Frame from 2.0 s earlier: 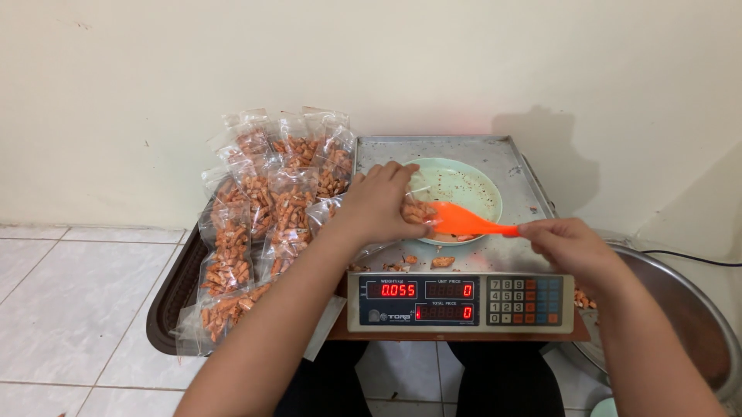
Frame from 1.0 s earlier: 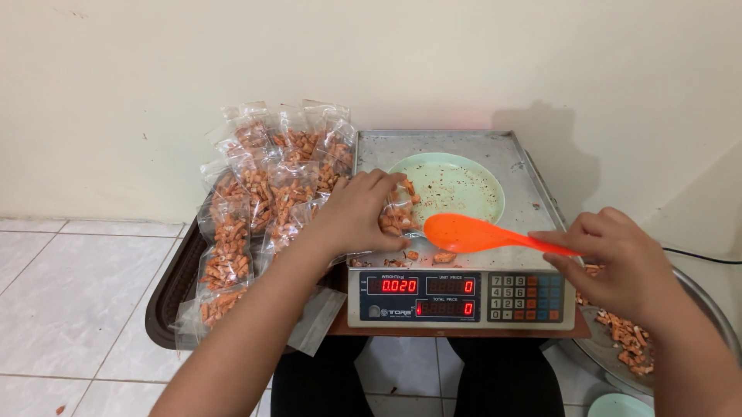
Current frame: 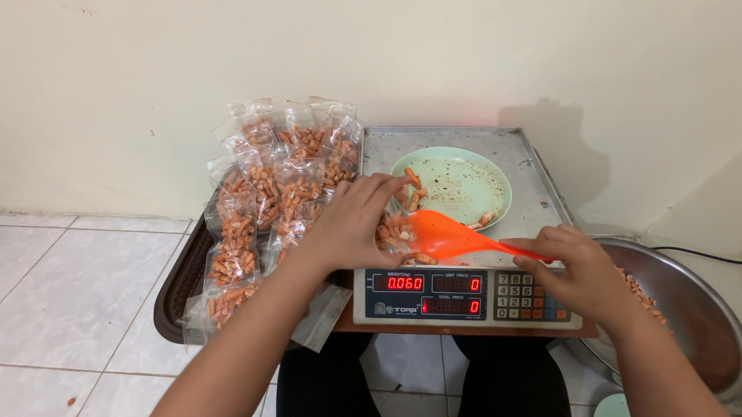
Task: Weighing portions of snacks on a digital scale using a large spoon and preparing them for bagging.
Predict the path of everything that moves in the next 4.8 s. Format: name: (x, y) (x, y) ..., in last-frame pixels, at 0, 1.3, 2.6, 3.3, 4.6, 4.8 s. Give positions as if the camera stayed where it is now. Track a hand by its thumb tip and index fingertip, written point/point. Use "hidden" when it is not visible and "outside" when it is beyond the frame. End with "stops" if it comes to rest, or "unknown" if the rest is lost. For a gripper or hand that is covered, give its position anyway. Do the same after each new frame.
orange plastic spoon: (457, 239) (410, 237) (474, 174) (460, 202) (441, 204) (447, 211)
clear bag of snacks: (388, 235) (349, 237) (345, 215) (381, 203) stops
left hand: (406, 259)/(410, 181) (366, 260)/(364, 188) (387, 206)/(362, 147) (415, 207)/(391, 148) (409, 205)/(382, 147) (420, 202)/(388, 145)
right hand: (521, 259)/(502, 242) (461, 240)/(458, 235) (518, 199)/(517, 190) (515, 212)/(508, 211) (488, 216)/(481, 210) (492, 221)/(486, 220)

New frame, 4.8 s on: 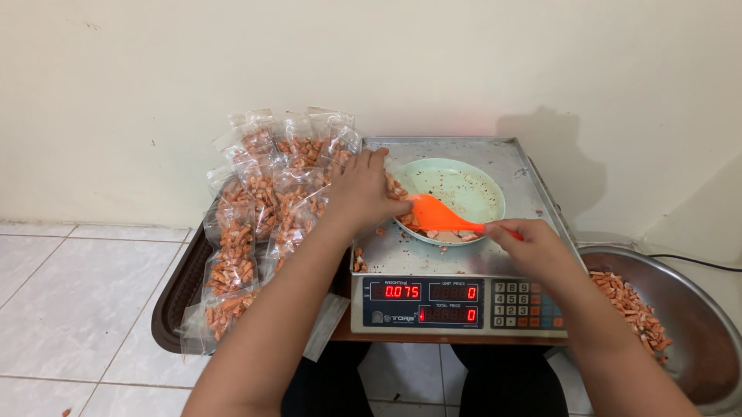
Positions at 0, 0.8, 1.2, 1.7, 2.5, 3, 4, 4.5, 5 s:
orange plastic spoon: (443, 218) (468, 179) (492, 206) (460, 223) (452, 170) (438, 218) (425, 160) (544, 164) (597, 208)
clear bag of snacks: (373, 208) (386, 209) (395, 221) (392, 218) (382, 205) (375, 213) (373, 201) (327, 201) (319, 201)
left hand: (416, 209)/(385, 153) (418, 222)/(403, 161) (425, 241)/(417, 177) (425, 234)/(408, 173) (413, 218)/(396, 161) (401, 229)/(384, 174) (413, 212)/(387, 148) (330, 152)/(325, 120) (308, 152)/(287, 117)
right hand: (487, 227)/(481, 226) (525, 205)/(520, 191) (564, 218)/(543, 203) (514, 224)/(505, 228) (502, 210)/(499, 196) (489, 233)/(483, 229) (472, 217)/(475, 197) (581, 233)/(581, 213) (625, 277)/(630, 262)

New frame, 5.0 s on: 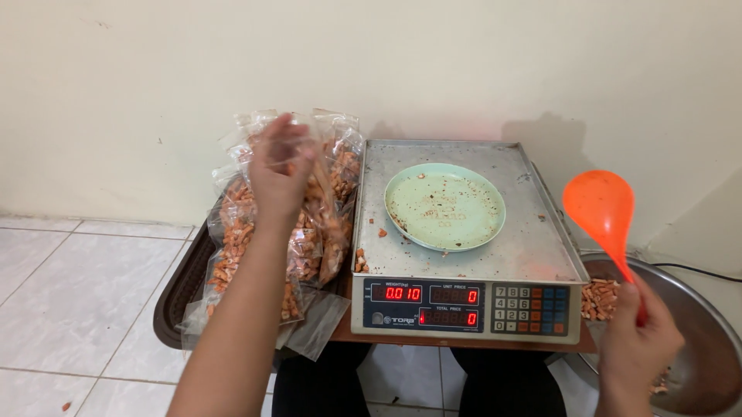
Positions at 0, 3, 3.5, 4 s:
orange plastic spoon: (604, 217) (601, 323) (634, 279) (679, 220)
clear bag of snacks: (325, 203) hidden (330, 247) (330, 247)
right hand: (631, 287)/(636, 272) (618, 336)/(613, 339) unknown

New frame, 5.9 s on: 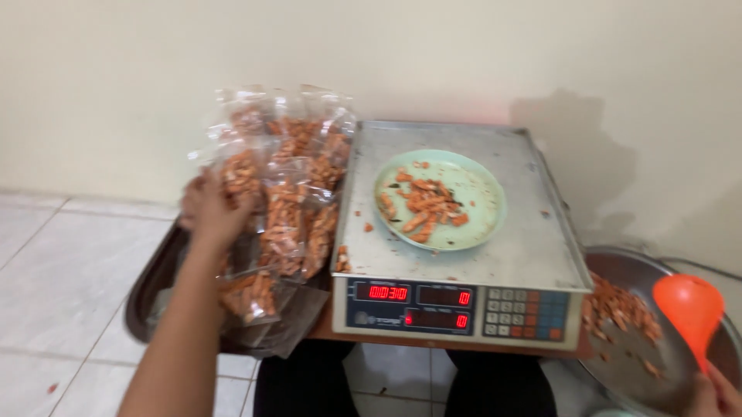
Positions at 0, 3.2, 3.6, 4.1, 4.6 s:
orange plastic spoon: (692, 317) (703, 284) (533, 184) (491, 180) (492, 172)
clear bag of snacks: (238, 180) hidden (209, 216) stops
left hand: (256, 198)/(206, 169) (241, 267)/(236, 253) (240, 272)/(238, 263) stops
right hand: (697, 376)/(700, 363) outside/(736, 334) (596, 233)/(582, 219) (542, 230)/(530, 209) (547, 229)/(536, 208)

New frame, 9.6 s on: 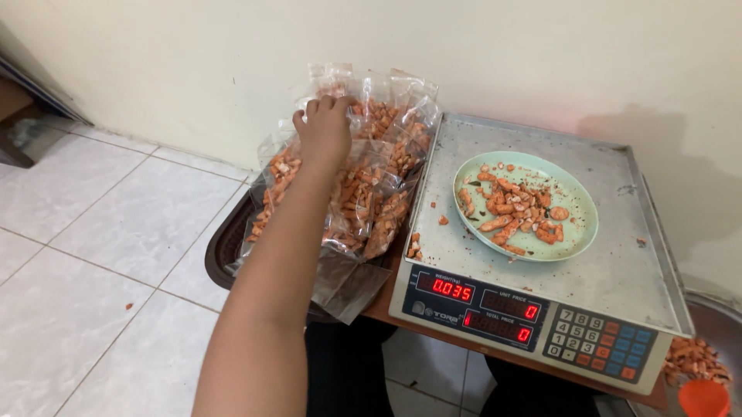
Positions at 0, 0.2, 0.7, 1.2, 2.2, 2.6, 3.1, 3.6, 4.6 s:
orange plastic spoon: hidden hidden hidden (700, 416) outside outside outside (587, 230) (506, 284)
clear bag of snacks: (330, 174) (325, 181) (311, 184) stops
empty clear plastic bag: (354, 290) (354, 290) (354, 290) (351, 300) (388, 212) (617, 359) (567, 320) (493, 280) (430, 265)
left hand: (346, 122)/(352, 106) (353, 137)/(344, 110) (317, 353)/(371, 255) (310, 346)/(363, 275) (367, 270)/(358, 208) (595, 399)/(574, 337) (516, 302)/(500, 227) (539, 319)/(464, 199) (492, 349)/(509, 214)

